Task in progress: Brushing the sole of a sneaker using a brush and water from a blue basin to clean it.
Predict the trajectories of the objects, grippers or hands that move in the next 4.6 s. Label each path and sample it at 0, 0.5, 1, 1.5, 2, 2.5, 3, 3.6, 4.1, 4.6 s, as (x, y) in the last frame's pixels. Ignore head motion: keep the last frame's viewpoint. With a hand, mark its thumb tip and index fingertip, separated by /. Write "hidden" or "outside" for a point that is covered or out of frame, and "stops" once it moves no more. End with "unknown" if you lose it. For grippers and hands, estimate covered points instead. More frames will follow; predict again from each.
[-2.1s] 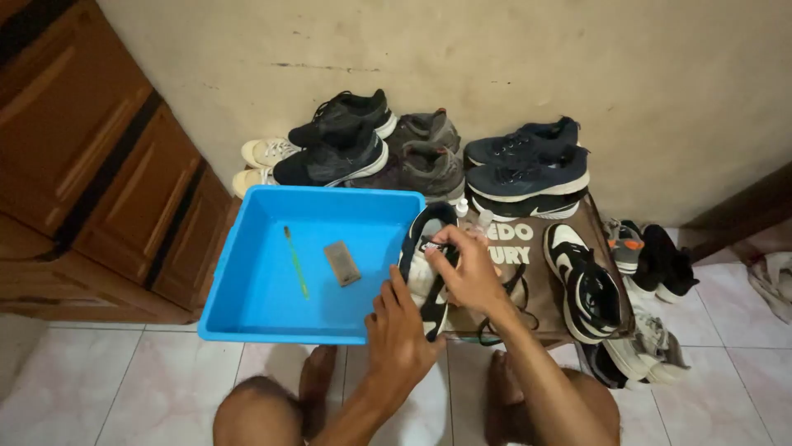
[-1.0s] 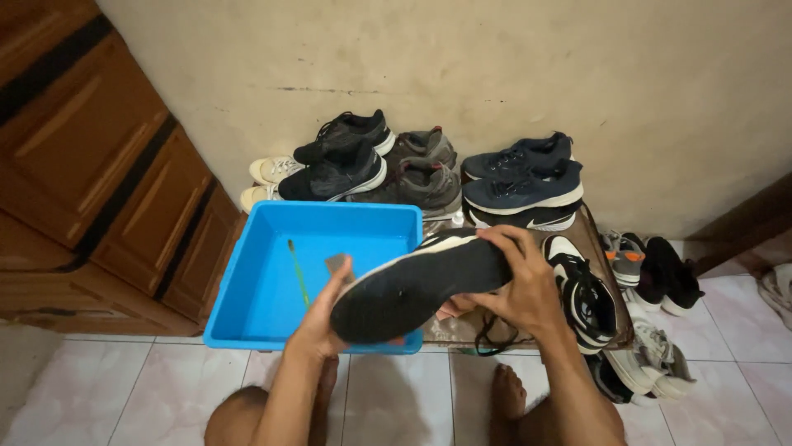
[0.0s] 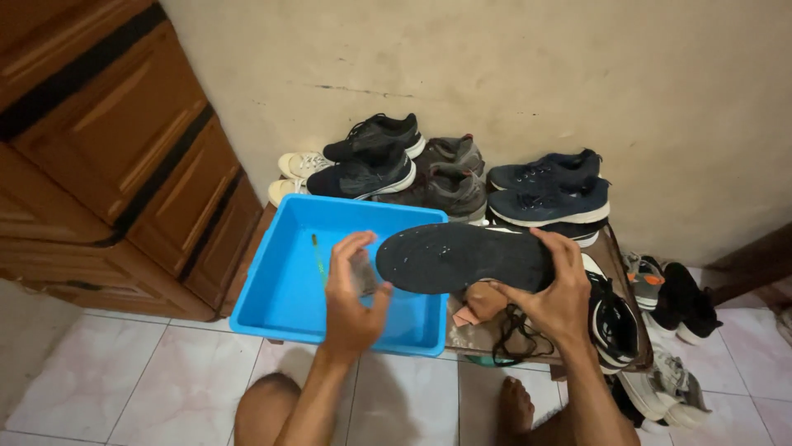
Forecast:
black and white sneaker: (465, 259) (405, 275) (355, 224) (363, 233) (366, 203) (366, 227) (357, 236) (354, 262) stops
small clear bottle with white spray top: hidden hidden (455, 250) (455, 250) (455, 250) (477, 248) (498, 233) (434, 253) (433, 253) (441, 247)
left hand: (390, 278)/(370, 237) (419, 282)/(413, 240) (377, 245)/(332, 202) (375, 236)/(366, 237) (383, 245)/(331, 189) (360, 250)/(364, 195) (358, 258)/(355, 205) (351, 275)/(359, 228) stops
right hand: (494, 283)/(531, 230) (445, 289)/(451, 243) (474, 251)/(491, 219) (427, 295)/(409, 278) (486, 253)/(482, 240) (483, 252)/(484, 245) (498, 225)/(498, 229) (431, 235)/(425, 280) (424, 235)/(438, 279) (430, 229)/(439, 270)

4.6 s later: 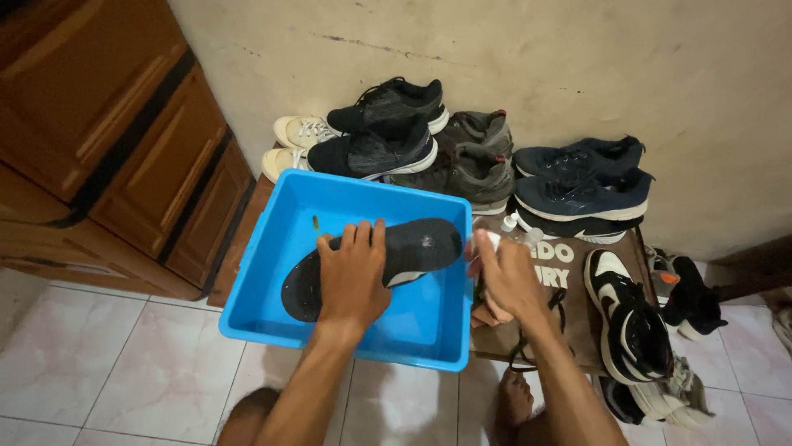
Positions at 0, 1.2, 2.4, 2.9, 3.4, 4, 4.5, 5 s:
black and white sneaker: (372, 263) (348, 253) (302, 245) (313, 245) (311, 247) (362, 265) (365, 261) (365, 259)
wooden scrub brush: (388, 280) (388, 280) (378, 268) (397, 276) (407, 253) (421, 238) (429, 235) (441, 236)
left hand: (368, 274)/(379, 223) (357, 278)/(347, 216) (299, 258)/(290, 212) (306, 258)/(306, 212) (311, 262)/(305, 211) (359, 275)/(367, 229) (360, 264)/(369, 222) (362, 269)/(368, 218)
right hand: (472, 232)/(476, 278) (492, 255)/(495, 248) (393, 297)/(389, 237) (408, 302)/(402, 247) (409, 291)/(413, 225) (398, 257)/(432, 216) (406, 258)/(438, 215) (420, 252)/(454, 217)

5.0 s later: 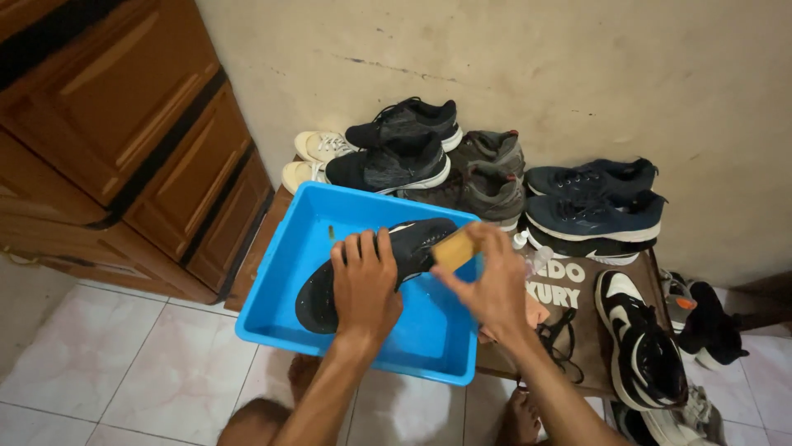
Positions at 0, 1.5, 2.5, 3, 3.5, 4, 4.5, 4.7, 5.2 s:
wooden scrub brush: (454, 250) (441, 260) (435, 254) (462, 236) (451, 252) (470, 248) (460, 262) (470, 246) (444, 259)
left hand: (375, 279)/(383, 230) (378, 293)/(388, 248) (378, 296)/(389, 246) (374, 297)/(381, 244) (373, 295)/(377, 239) (374, 292)/(375, 237) (376, 291)/(374, 235) (380, 292)/(378, 237) (381, 296)/(388, 244)
right hand: (433, 265)/(467, 231) (420, 285)/(450, 237) (416, 282)/(444, 231) (440, 251)/(474, 215) (430, 275)/(459, 231) (448, 267)/(482, 227) (435, 284)/(470, 238) (447, 265)/(482, 224) (426, 286)/(455, 234)

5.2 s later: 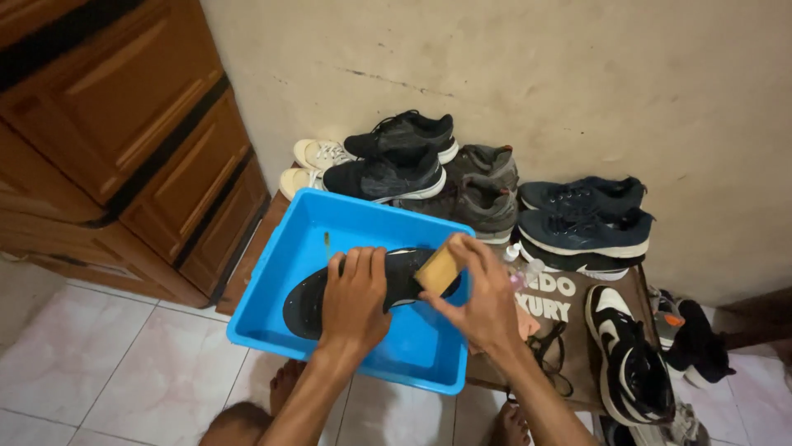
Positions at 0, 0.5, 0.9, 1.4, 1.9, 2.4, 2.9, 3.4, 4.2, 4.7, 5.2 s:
wooden scrub brush: (439, 268) (443, 257) (444, 256) (428, 274) (444, 256) (422, 292) (448, 257) (425, 282) (432, 267) (457, 253) (440, 266)
left hand: (375, 304)/(383, 253) (383, 312)/(394, 262) (387, 316)/(398, 261) (385, 308)/(398, 262) (389, 311)/(398, 258) (382, 306)/(395, 257) (388, 300)/(398, 253) (384, 304)/(399, 258) (390, 310)/(402, 259) (390, 306)/(403, 257) (386, 307)/(395, 256)
right hand: (420, 295)/(450, 245) (427, 282)/(453, 236) (424, 280)/(456, 234) (408, 305)/(431, 252) (425, 285)/(449, 238) (416, 328)/(414, 278) (429, 285)/(458, 241) (411, 315)/(423, 264) (412, 293)/(440, 246) (433, 273)/(472, 233) (416, 291)/(449, 243)

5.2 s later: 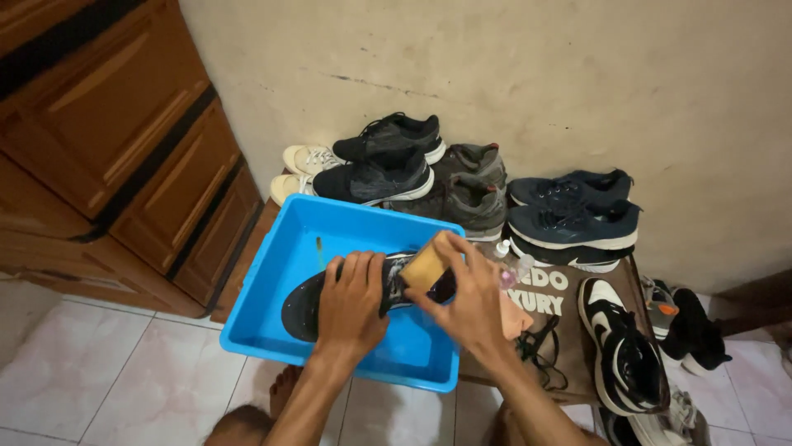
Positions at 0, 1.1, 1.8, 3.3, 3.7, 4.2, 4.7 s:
wooden scrub brush: (426, 266) (444, 267) (453, 262) (453, 261) (447, 266) (454, 256) (459, 249)
left hand: (376, 309)/(382, 258) (377, 302)/(378, 250) (369, 297)/(367, 247) (370, 304)/(369, 252) stops
right hand: (403, 292)/(434, 243) (424, 285)/(457, 245) (431, 284)/(466, 242) (429, 282)/(463, 242) (423, 289)/(458, 246) (432, 275)/(466, 235) (435, 265)/(474, 231)

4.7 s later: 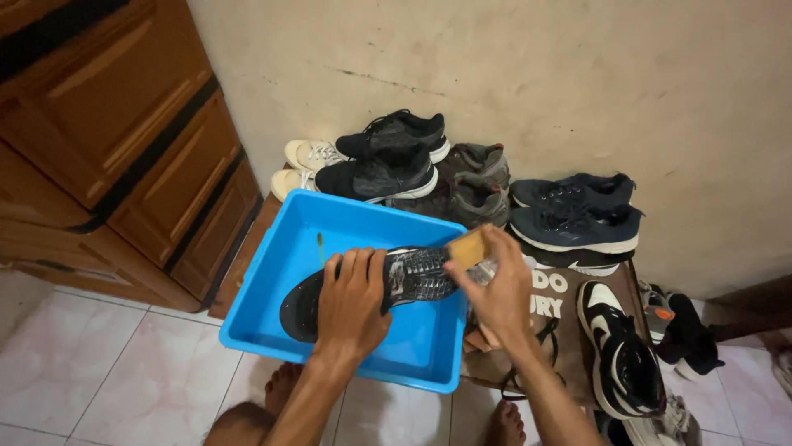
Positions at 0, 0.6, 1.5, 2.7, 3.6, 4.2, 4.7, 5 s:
black and white sneaker: (369, 287) (364, 281) (364, 280) (358, 274) (360, 274) (383, 265) (338, 260) (345, 270)
wooden scrub brush: (468, 249) (471, 254) (446, 271) (456, 281) (453, 284) (450, 279) (441, 288) (444, 273)
left hand: (378, 304)/(382, 253) (373, 299)/(374, 246) (372, 294)/(370, 243) (368, 294)/(358, 239) (368, 290)/(354, 238) (374, 291)/(370, 228) (336, 284)/(331, 228) (345, 290)/(338, 236)
right hand: (443, 264)/(483, 231) (448, 271)/(484, 235) (422, 290)/(458, 243) (443, 305)/(451, 251) (450, 297)/(460, 251) (484, 261)/(449, 268) (428, 314)/(465, 246) (442, 307)/(445, 238)

